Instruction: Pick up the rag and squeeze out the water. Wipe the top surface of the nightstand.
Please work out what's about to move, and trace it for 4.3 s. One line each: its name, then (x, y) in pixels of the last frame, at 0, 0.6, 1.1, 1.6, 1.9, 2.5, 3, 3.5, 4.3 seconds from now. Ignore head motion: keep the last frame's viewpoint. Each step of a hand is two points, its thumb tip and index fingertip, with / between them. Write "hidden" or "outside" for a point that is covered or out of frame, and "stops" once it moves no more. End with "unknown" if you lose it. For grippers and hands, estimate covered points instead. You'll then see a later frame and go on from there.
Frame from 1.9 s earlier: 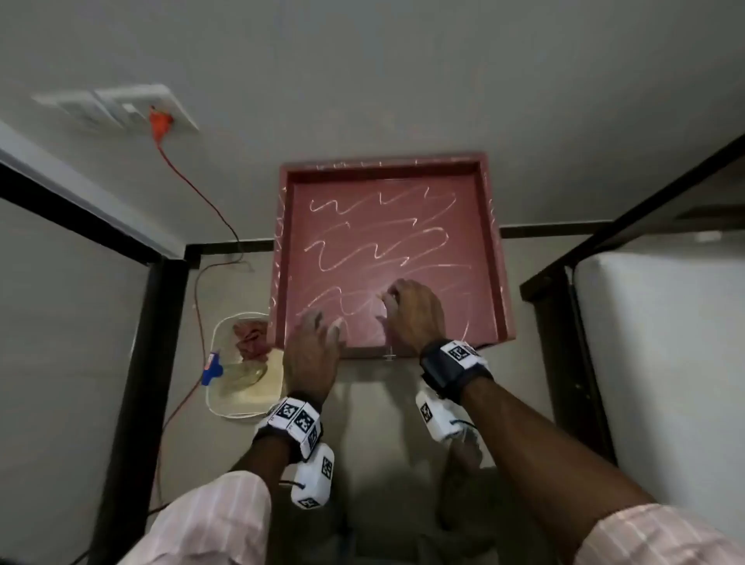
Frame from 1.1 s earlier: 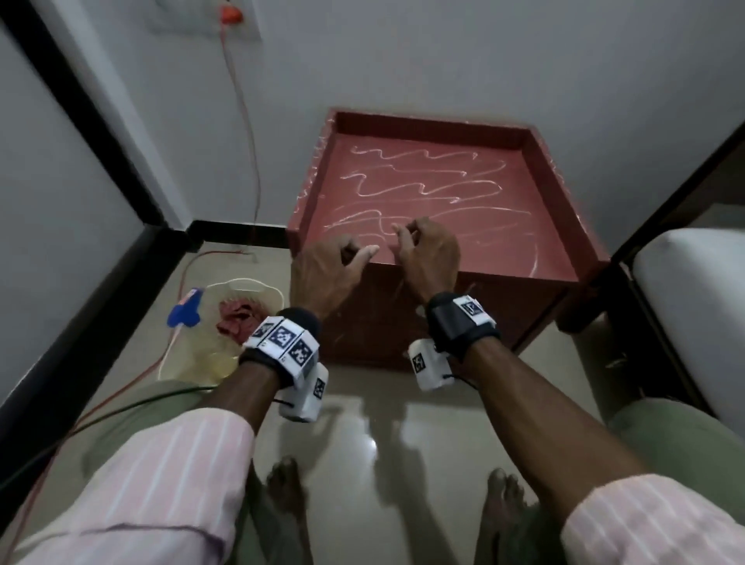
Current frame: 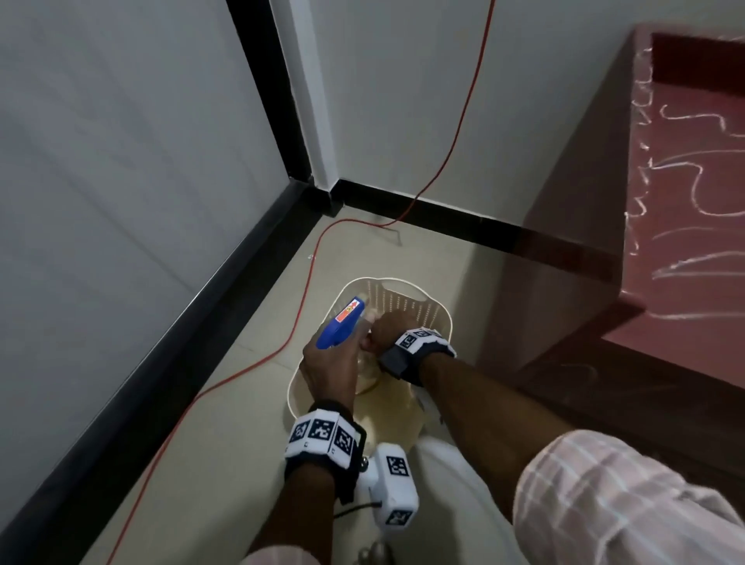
red checked rag: (392, 302) (417, 264) (426, 261) (418, 219) (422, 224) (418, 222) (418, 223) (417, 304) (538, 174)
clear spray bottle with blue nozzle: (347, 344) (346, 343) (365, 336) (367, 325) (376, 320) (382, 325) (390, 326) (344, 319) (352, 358)
left hand: (371, 318)/(350, 328) (364, 249)/(359, 288) (391, 216)/(388, 248) (425, 252)/(407, 285) (441, 249)/(413, 284) (462, 273)/(419, 293) (460, 267)/(417, 288) (370, 282)/(359, 302) (406, 358)/(398, 375)
right hand: (362, 343)/(375, 345) (440, 263)/(420, 258) (454, 210)/(404, 238) (414, 226)/(422, 199) (441, 220)/(443, 194) (440, 208)/(432, 202) (442, 225)/(431, 210) (450, 280)/(445, 271) (557, 258)/(587, 275)

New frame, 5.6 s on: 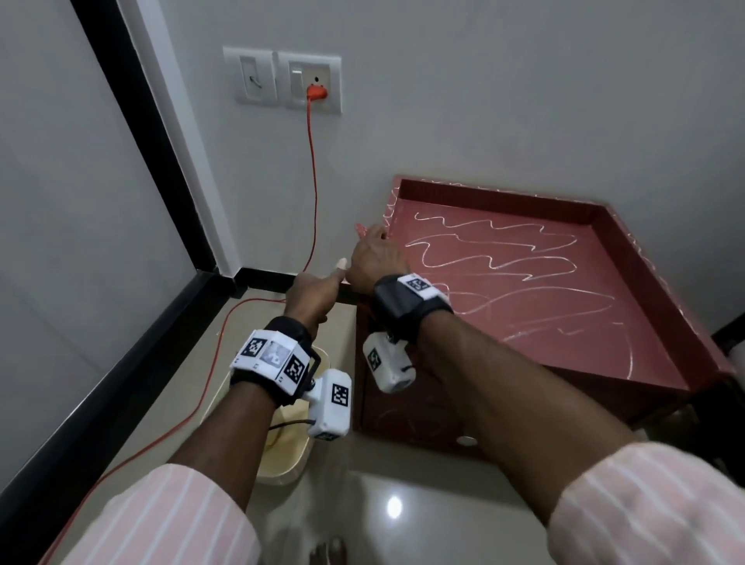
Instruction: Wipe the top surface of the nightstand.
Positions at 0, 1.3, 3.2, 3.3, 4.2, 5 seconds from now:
red checked rag: (363, 233) (364, 248) hidden (421, 196) (424, 196) (501, 202)
left hand: (347, 254)/(337, 280) (320, 227)/(343, 264) unknown
right hand: (353, 267)/(378, 238) (334, 275)/(365, 261) unknown

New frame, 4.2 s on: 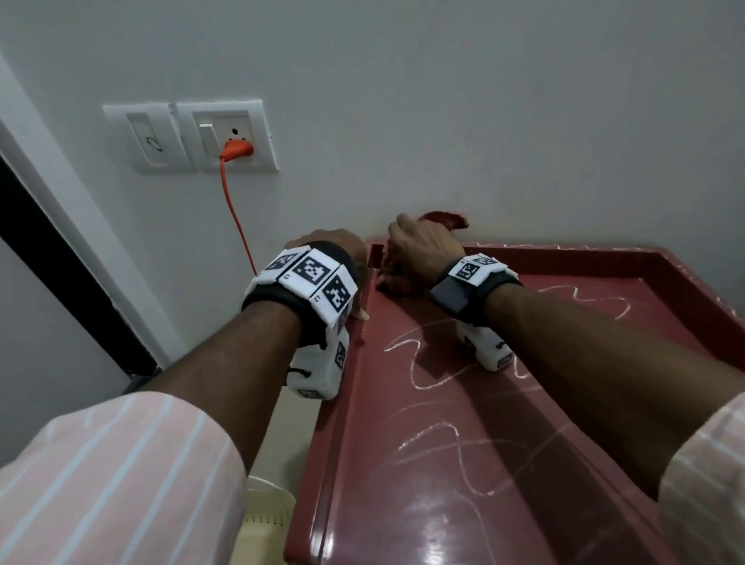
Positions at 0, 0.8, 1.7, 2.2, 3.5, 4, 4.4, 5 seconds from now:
red checked rag: (405, 266) (513, 264) (686, 233) (639, 268) (646, 270) outside outside (718, 554)
left hand: (352, 266)/(347, 263) (451, 313)/(426, 244) (571, 283)/(560, 252) (567, 281)/(558, 251) (638, 394)/(614, 328) outside/(672, 373) outside/(634, 486) outside/(634, 525)
right hand: (392, 269)/(403, 243) (506, 289)/(514, 244) (613, 277)/(631, 249) (643, 277)/(665, 265) (627, 273)/(638, 274) outside outside outside/(702, 533)

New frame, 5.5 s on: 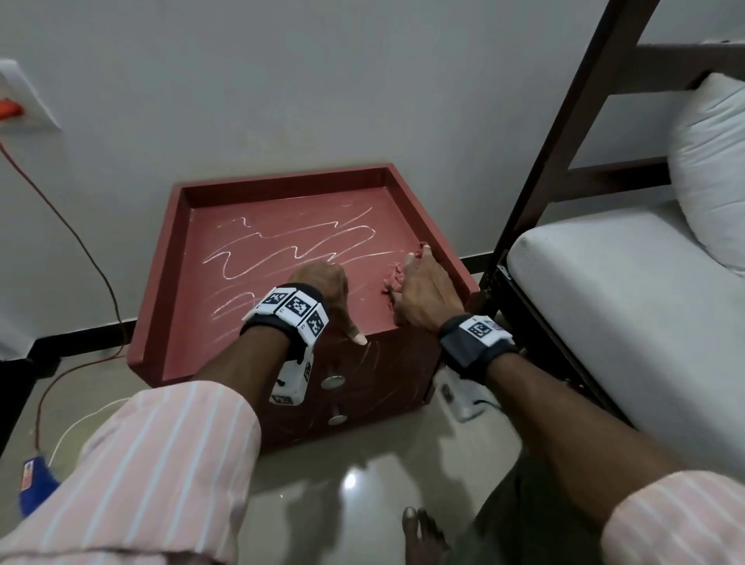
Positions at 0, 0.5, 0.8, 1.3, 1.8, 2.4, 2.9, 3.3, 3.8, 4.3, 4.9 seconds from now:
red checked rag: (399, 283) (416, 305) (388, 262) (373, 307) (368, 293) (388, 272) (382, 262) (395, 289) (381, 271) (355, 283) (372, 246)
left hand: (371, 342)/(338, 307) (367, 336)/(342, 301) (370, 343)/(343, 300) (363, 335)/(341, 301) (356, 316)/(340, 290) (369, 343)/(337, 300) (363, 351)/(336, 301) (360, 353)/(331, 298) (360, 353)/(334, 287) (353, 345)/(334, 292) (351, 306)/(324, 267)
right hand: (398, 284)/(415, 259) (393, 317)/(414, 299) (389, 258)/(393, 262) (365, 308)/(372, 309) (359, 291)/(354, 288) (388, 264)/(391, 264) (365, 263)/(378, 267) (393, 270)/(399, 276) (354, 275)/(375, 270) (338, 277)/(345, 263) (375, 242)/(368, 234)

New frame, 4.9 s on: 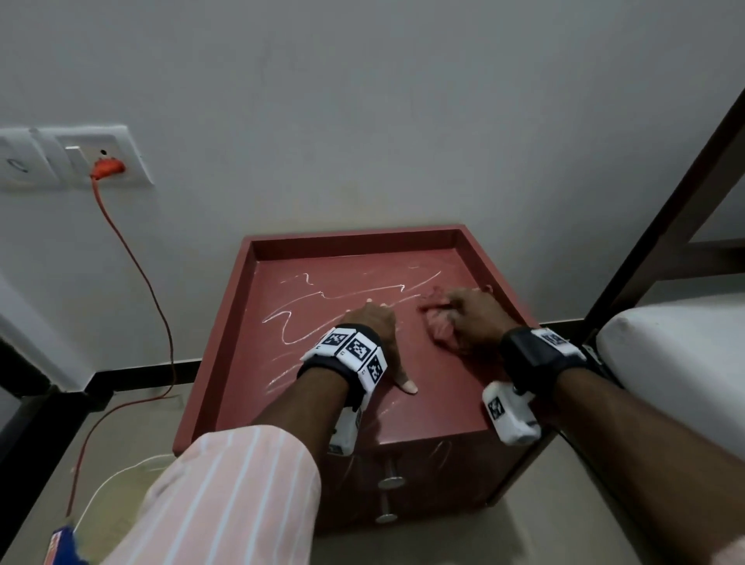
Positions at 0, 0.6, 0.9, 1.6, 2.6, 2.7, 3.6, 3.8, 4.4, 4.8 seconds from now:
red checked rag: (442, 318) (414, 304) (400, 281) (420, 259) (376, 258) (338, 275) (355, 285) (355, 282) (383, 321) (376, 357)
left hand: (422, 396)/(390, 340) (400, 314)/(388, 285) (395, 318)/(387, 288) (397, 316)/(390, 305) (369, 349)/(341, 294) (356, 361)/(334, 302) (351, 338)/(338, 292) (352, 347)/(336, 295) (349, 411)/(344, 335) (365, 457)/(330, 351)
right hand: (448, 315)/(439, 303) (411, 300)/(409, 292) (407, 280)/(398, 270) (415, 264)/(420, 258) (356, 276)/(359, 268) (340, 293)/(336, 283) (360, 296)/(351, 285) (353, 296)/(357, 293) (389, 335)/(381, 316) (385, 369)/(373, 350)

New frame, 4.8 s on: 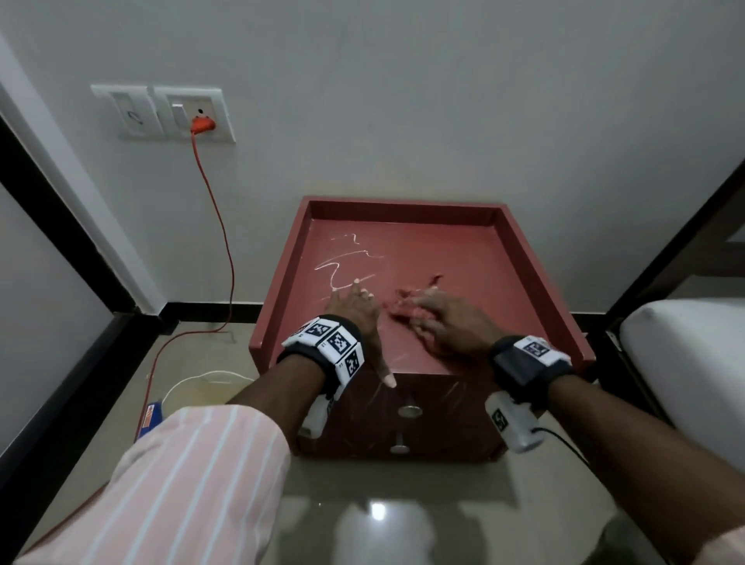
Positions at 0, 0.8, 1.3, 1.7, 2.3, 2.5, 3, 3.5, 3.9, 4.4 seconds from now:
red checked rag: (410, 308) (402, 325) (385, 324) (383, 304) (349, 298) (298, 345) (316, 356) (336, 284) (326, 263) (348, 224)
left hand: (393, 380)/(371, 298) (385, 366)/(370, 287) (351, 388)/(313, 292) (340, 377)/(305, 286) (313, 287)/(312, 296) (260, 254)/(293, 281) (327, 299)/(318, 312) (346, 363)/(321, 308) (348, 317)/(328, 279) (337, 318)/(320, 287)
right hand: (417, 318)/(408, 302) (389, 346)/(388, 330) (377, 339)/(385, 328) (382, 315)/(386, 307) (332, 313)/(343, 308) (291, 364)/(288, 350) (303, 372)/(306, 367) (338, 304)/(338, 278) (332, 281)/(328, 269) (337, 247)/(342, 227)

